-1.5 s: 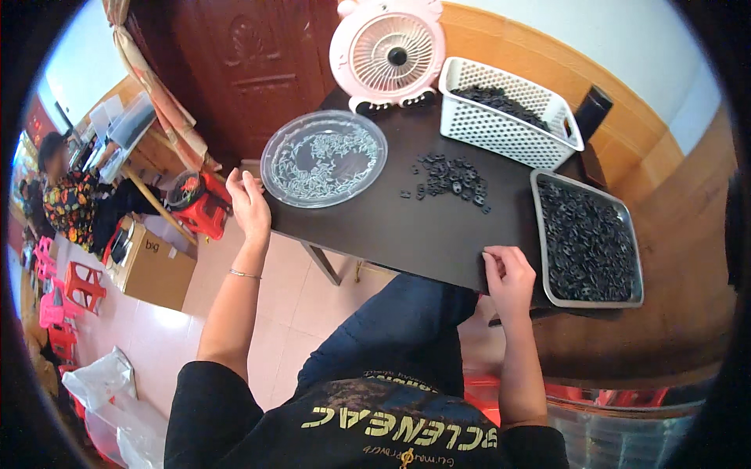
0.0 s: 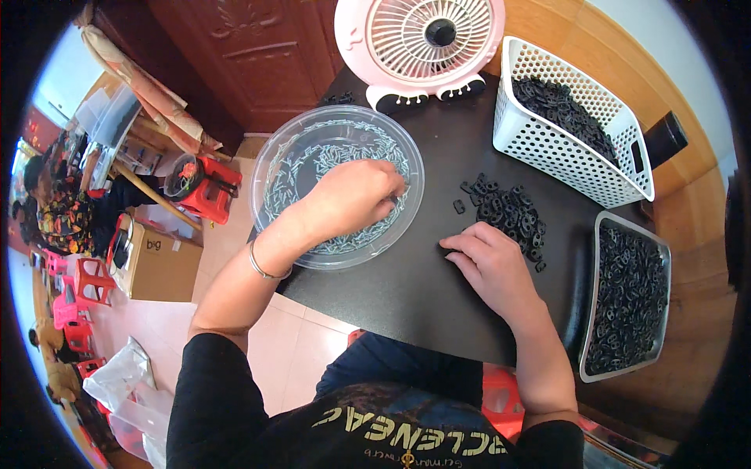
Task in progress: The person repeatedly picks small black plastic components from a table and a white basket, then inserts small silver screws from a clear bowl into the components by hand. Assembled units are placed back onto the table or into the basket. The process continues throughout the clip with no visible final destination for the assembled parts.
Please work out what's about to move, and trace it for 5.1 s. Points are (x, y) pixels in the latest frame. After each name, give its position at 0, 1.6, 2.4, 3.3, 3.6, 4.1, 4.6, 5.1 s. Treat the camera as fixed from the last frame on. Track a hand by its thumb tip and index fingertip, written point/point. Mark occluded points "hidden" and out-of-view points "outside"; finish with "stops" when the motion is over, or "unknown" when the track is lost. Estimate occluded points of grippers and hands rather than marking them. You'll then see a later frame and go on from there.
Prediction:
small black plastic buckle half: hidden (462, 233) (507, 202) (502, 208) (503, 209) (505, 215) stops
small silver metal pin: hidden hidden (511, 218) (497, 206) (499, 208) (502, 219) (499, 204) hidden
left hand: (387, 204)/(393, 193) (400, 204)/(410, 196) (498, 224)/(500, 213) (492, 210)/(494, 191) (494, 212)/(496, 191) (496, 218)/(496, 192) (495, 203)/(493, 211) (494, 206)/(491, 211)
right hand: (455, 259)/(452, 245) (467, 238)/(467, 226) (503, 212)/(505, 187) (506, 225)/(511, 208) (507, 224)/(510, 209) (506, 224)/(507, 212) (509, 221)/(511, 209) (500, 226)/(509, 209)

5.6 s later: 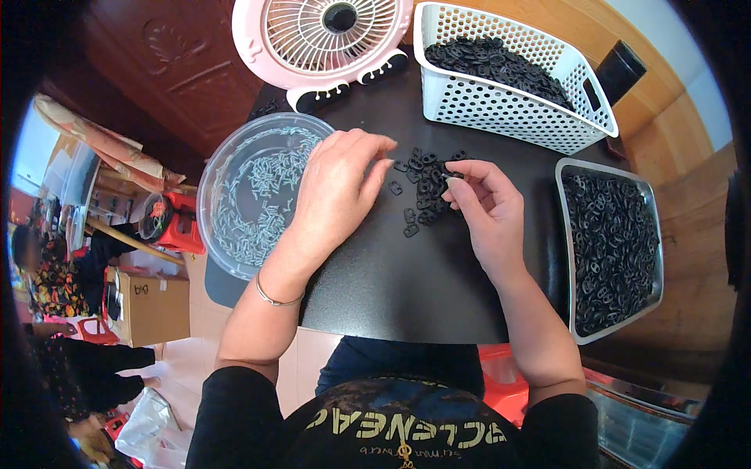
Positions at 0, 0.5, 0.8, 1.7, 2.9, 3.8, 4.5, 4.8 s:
small black plastic buckle half: (451, 176) (456, 174) (456, 173) (442, 186) stops
small black plastic buckle half: hidden hidden (422, 181) (429, 183) (429, 177) (434, 183) stops
left hand: (388, 167)/(391, 150) (401, 201)/(413, 184) (410, 207)/(422, 191) (418, 183)/(422, 176) (420, 184)/(417, 171) (427, 191)/(426, 177) (428, 194)/(427, 183) (427, 194)/(427, 183)
right hand: (452, 185)/(450, 168) (457, 182)/(454, 167) (457, 181)/(454, 166) (442, 194)/(438, 180) (445, 191)/(447, 179) (445, 192)/(449, 182) stops

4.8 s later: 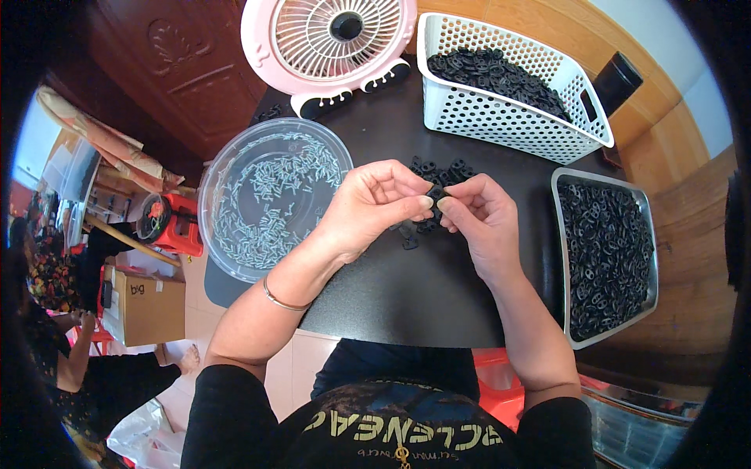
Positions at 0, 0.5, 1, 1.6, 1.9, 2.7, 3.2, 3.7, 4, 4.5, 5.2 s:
small black plastic buckle half: (440, 195) (436, 196) (437, 214) (440, 214) (440, 213) hidden hidden hidden hidden hidden hidden
small black plastic buckle half: (435, 192) (432, 194) (437, 207) (440, 209) (440, 210) hidden hidden hidden hidden hidden hidden
small black plastic buckle half: hidden hidden hidden hidden hidden hidden hidden hidden hidden (494, 233) (472, 182)
left hand: (425, 202)/(426, 191) (422, 197)/(428, 184) (421, 198)/(425, 176) (424, 206)/(424, 181) (424, 206)/(425, 178) (298, 194)/(304, 186) (297, 189)/(299, 184) (299, 191)/(306, 183) (300, 191)/(301, 185) (438, 215)/(441, 202) (449, 198)/(456, 196)
right hand: (442, 203)/(448, 194) (434, 209)/(441, 182) (423, 229)/(429, 188) (423, 225)/(431, 196) (426, 222)/(433, 193) (500, 112)/(521, 82) (485, 167)/(493, 143) (490, 169)/(495, 148) (503, 191)/(506, 173) (503, 243)/(508, 227) (478, 182)/(471, 170)

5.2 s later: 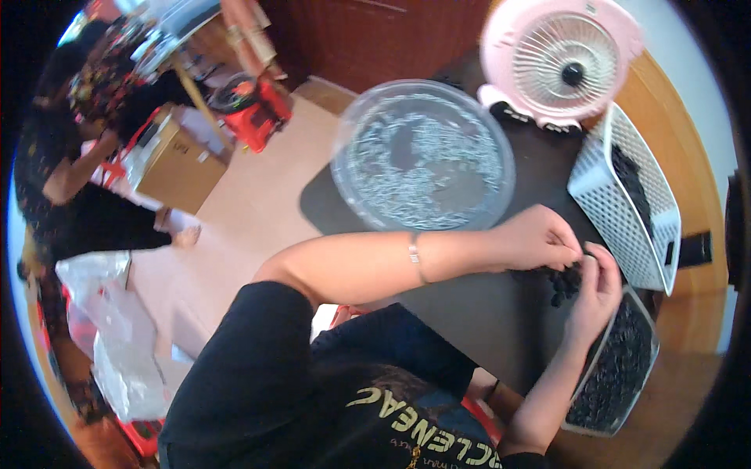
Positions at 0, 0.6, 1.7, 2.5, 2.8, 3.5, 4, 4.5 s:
small black plastic buckle half: (586, 254) (567, 254) (569, 249) (566, 252) (570, 249) (580, 252) stops
left hand: (573, 258)/(575, 258) (558, 250)/(565, 231) (563, 242)/(557, 244) (554, 252)/(551, 249) (560, 245)/(556, 244) (530, 259)/(550, 246) (540, 246)/(557, 224) (520, 238)/(527, 232)
right hand: (590, 257)/(590, 246) (570, 259)/(575, 249) (571, 258)/(573, 248) (568, 258)/(568, 250) (572, 257)/(570, 248) (582, 256)/(582, 249) stops

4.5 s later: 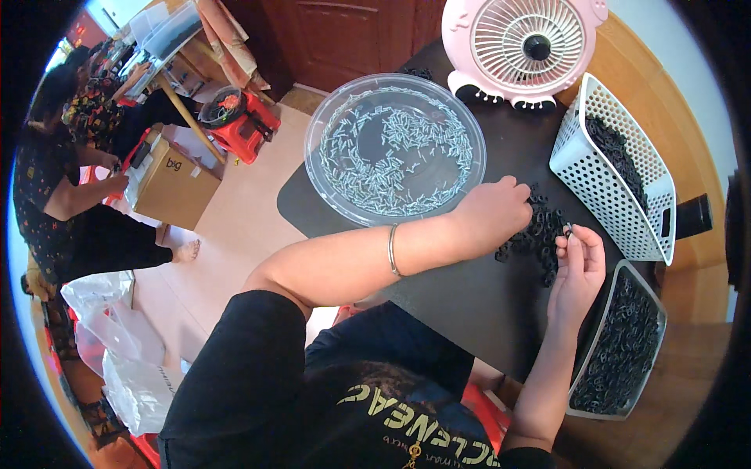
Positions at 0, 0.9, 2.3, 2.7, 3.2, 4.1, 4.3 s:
small black plastic buckle half: hidden (527, 211) (543, 222) (546, 216) (547, 219) stops
left hand: (504, 222)/(511, 215) (519, 214)/(532, 206) (539, 218)/(550, 212) (540, 219)/(552, 206) (540, 222)/(552, 208) stops
right hand: (575, 236)/(575, 227) (582, 233)/(582, 225) (556, 237)/(557, 225) stops

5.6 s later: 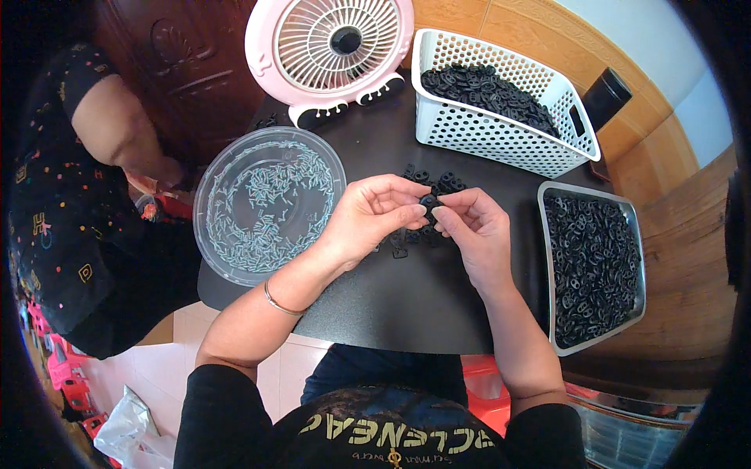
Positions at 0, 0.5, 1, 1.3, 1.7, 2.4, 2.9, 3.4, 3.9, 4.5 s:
small black plastic buckle half: (432, 205) (431, 206) (433, 207) (429, 211) (429, 219) (428, 222) (429, 218) (431, 208) stops
right hand: (438, 211)/(441, 203) (437, 213)/(441, 207) (436, 214)/(439, 207) (425, 224)/(430, 195) (419, 231)/(425, 201) (418, 233)/(424, 205) (419, 230)/(423, 201) (432, 216)/(433, 194) stops

